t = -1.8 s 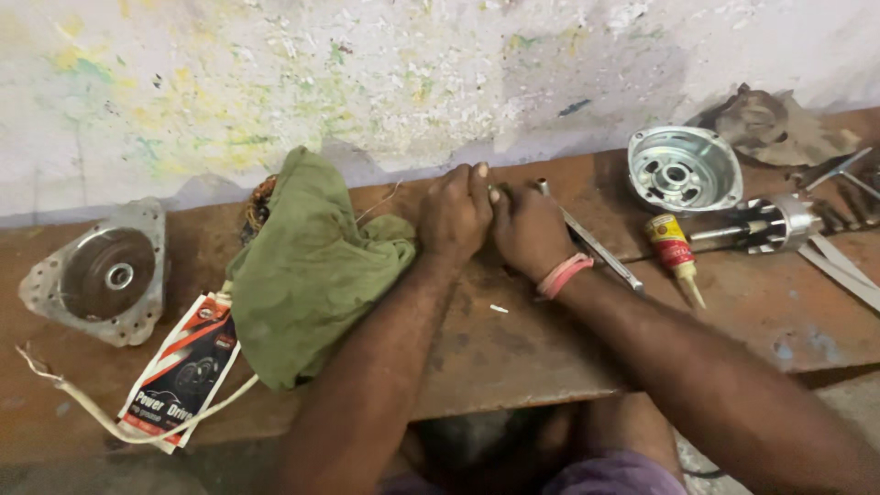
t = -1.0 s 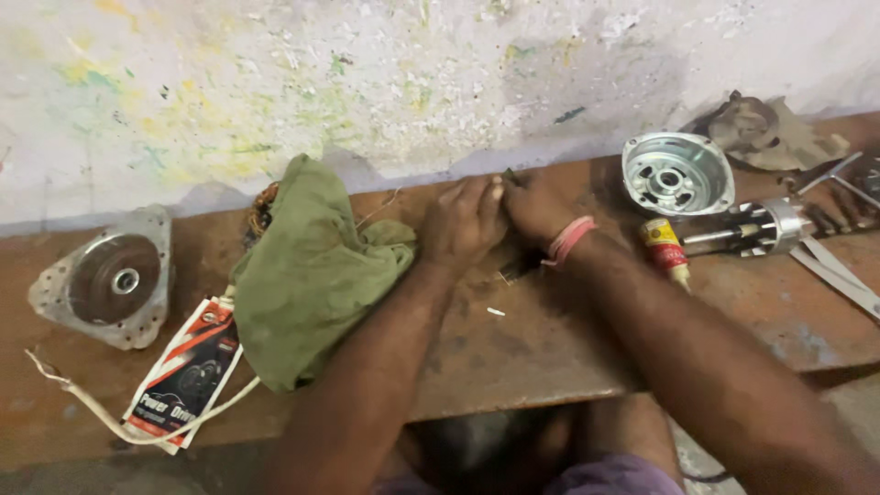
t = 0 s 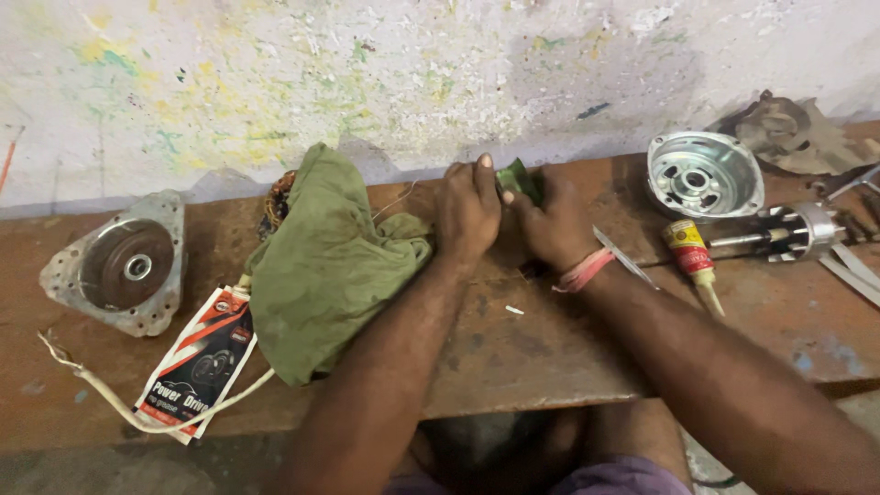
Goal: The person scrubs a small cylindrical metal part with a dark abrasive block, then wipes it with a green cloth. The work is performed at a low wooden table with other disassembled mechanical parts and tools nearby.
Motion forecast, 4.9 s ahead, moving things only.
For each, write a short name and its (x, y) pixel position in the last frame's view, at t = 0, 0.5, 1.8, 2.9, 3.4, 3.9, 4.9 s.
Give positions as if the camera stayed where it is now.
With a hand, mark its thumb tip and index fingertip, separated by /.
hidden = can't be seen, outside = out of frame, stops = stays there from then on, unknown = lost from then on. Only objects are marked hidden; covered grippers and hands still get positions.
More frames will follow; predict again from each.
small cylindrical metal part: (502, 209) (499, 208) hidden (499, 207) (502, 206) (504, 201) (509, 190)
small green abrasive piece: (520, 182) (512, 188) (521, 181) (518, 187) (515, 179) (516, 177) (523, 164)
left hand: (487, 157)/(487, 182) (479, 160)/(492, 183) (484, 161)/(491, 184) (483, 161)/(488, 182) (488, 163)/(487, 178) (494, 169)/(493, 182) (498, 181)/(495, 139)
right hand: (510, 195)/(524, 189) (523, 192)/(533, 185) (502, 179)/(518, 185) (506, 190)/(520, 200) (507, 185)/(521, 188) (512, 179)/(527, 187) (514, 160)/(524, 172)

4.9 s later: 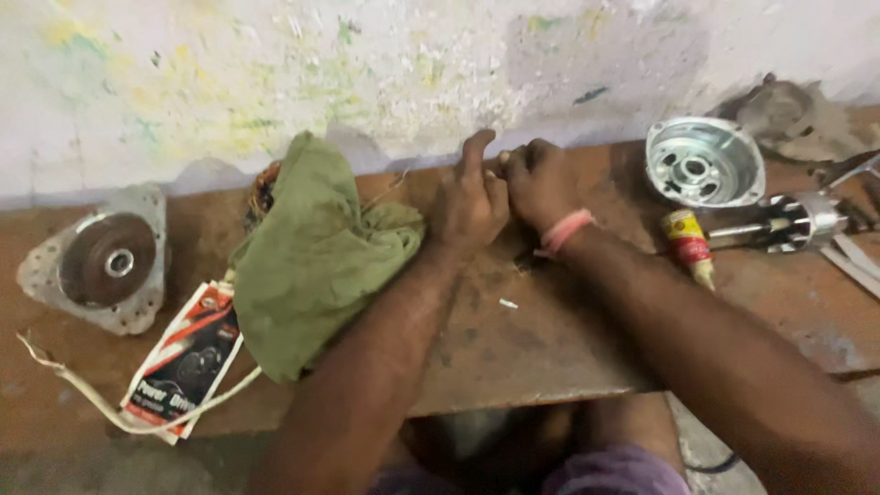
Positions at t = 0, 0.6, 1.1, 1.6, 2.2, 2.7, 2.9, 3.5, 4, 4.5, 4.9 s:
small green abrasive piece: (516, 157) (513, 162) (514, 164) (518, 159) (511, 174) (505, 174) (510, 157) hidden hidden (516, 153) (524, 165)
left hand: (490, 175)/(486, 132) (494, 181)/(495, 142) (494, 182)/(495, 137) (491, 182)/(493, 137) (479, 168)/(477, 128) (475, 166)/(474, 129) (496, 185)/(503, 143) (505, 191)/(505, 148) (502, 194)/(509, 151) (508, 181)/(501, 134) (468, 161)/(475, 124)
right hand: (506, 153)/(516, 165) (497, 163)/(510, 173) (503, 160)/(516, 172) (502, 157)/(511, 167) (499, 177)/(512, 174) (493, 178)/(503, 177) (500, 160)/(513, 170) (502, 169)/(507, 182) (501, 176)/(510, 180) (510, 154)/(514, 167) (527, 164)/(534, 168)

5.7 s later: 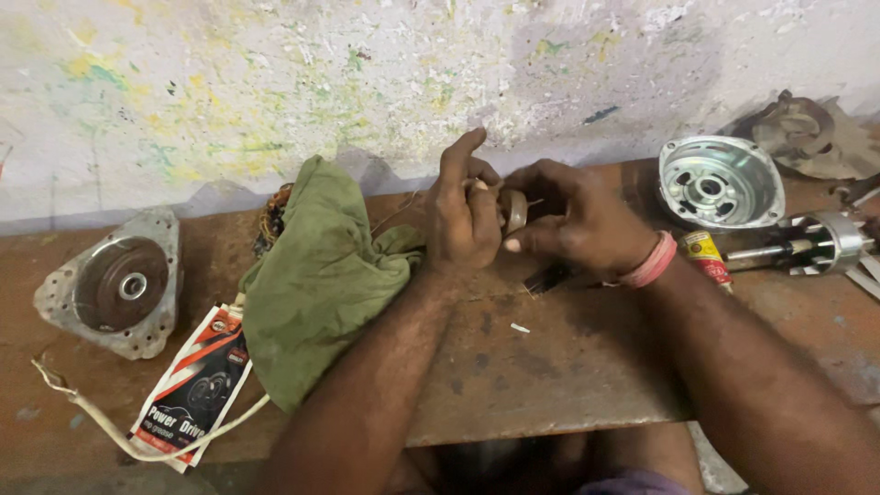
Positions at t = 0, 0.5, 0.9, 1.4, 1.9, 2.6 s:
small cylindrical metal part: (513, 210) (508, 214) (510, 228) (512, 208) (514, 202) (521, 217)
left hand: (474, 183)/(476, 129) (470, 182)/(470, 133) (475, 184)/(479, 137) (486, 167)/(488, 152) (483, 166)/(490, 176) (493, 179)/(496, 182)
right hand: (510, 249)/(502, 191) (520, 246)/(506, 199) (520, 207)/(513, 201) (502, 250)/(500, 187) (512, 240)/(506, 177) (529, 192)/(513, 178)

